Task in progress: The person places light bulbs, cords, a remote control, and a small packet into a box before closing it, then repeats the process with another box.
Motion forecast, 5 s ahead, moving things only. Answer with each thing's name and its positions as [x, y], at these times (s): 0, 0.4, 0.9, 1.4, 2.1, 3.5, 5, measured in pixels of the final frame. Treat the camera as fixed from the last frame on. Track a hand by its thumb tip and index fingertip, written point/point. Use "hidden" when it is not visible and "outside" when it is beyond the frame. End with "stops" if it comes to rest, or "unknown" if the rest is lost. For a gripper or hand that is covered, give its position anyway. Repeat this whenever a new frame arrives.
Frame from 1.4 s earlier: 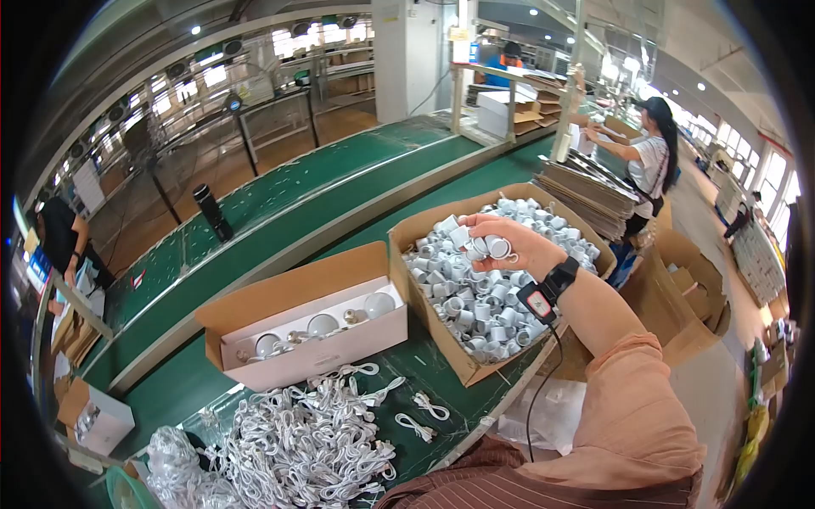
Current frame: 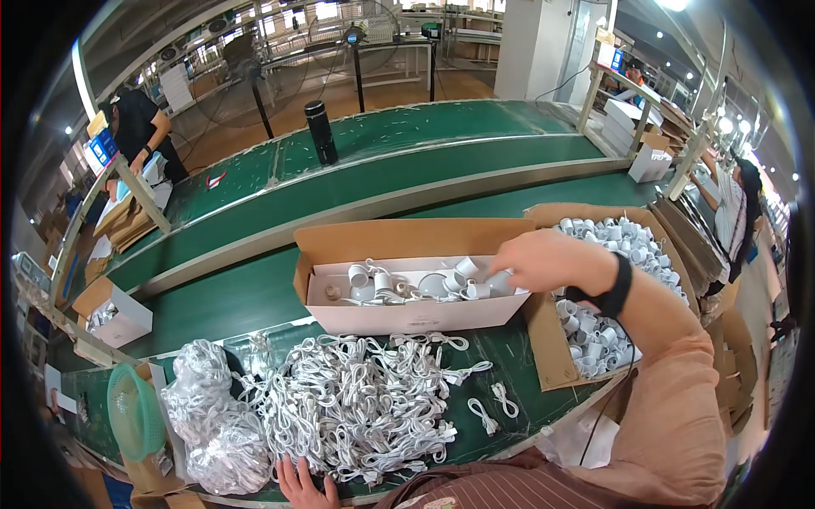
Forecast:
white lamp sockets with wire: hidden hidden hidden hidden [589, 244] [579, 251] [420, 235]
right hand: [514, 280]/[497, 273] [565, 304]/[566, 286] [567, 300]/[566, 286] [562, 302]/[561, 289] [583, 225]/[580, 231] [586, 249]/[587, 254] [429, 235]/[426, 232]

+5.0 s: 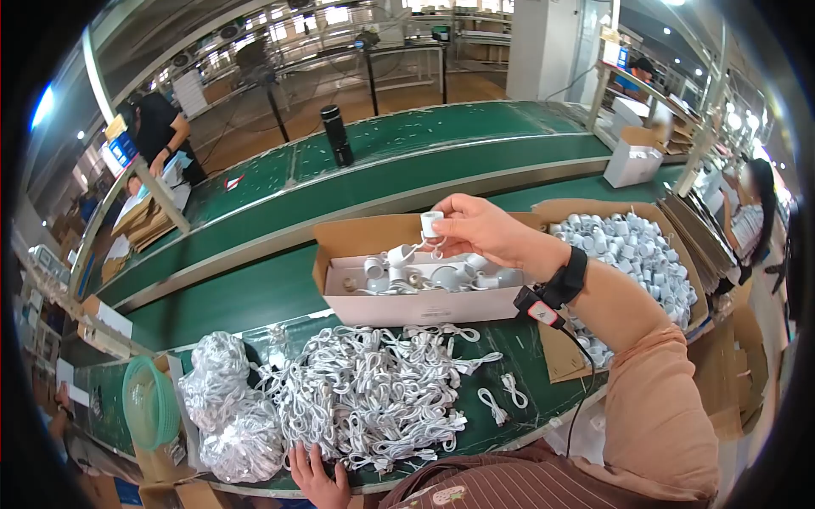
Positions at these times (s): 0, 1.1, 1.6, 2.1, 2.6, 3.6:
white lamp sockets with wire: [430, 227] [376, 263] [485, 214] [531, 257] [498, 261] hidden
left hand: [339, 465]/[314, 448] [338, 467]/[314, 448] [337, 465]/[312, 448] [339, 464]/[312, 448] [338, 467]/[312, 449] [240, 477]/[224, 467]
right hand: [438, 226]/[436, 225] [377, 270]/[366, 252] [481, 201]/[470, 199] [535, 258]/[526, 249] [496, 264]/[492, 260] [582, 284]/[565, 267]

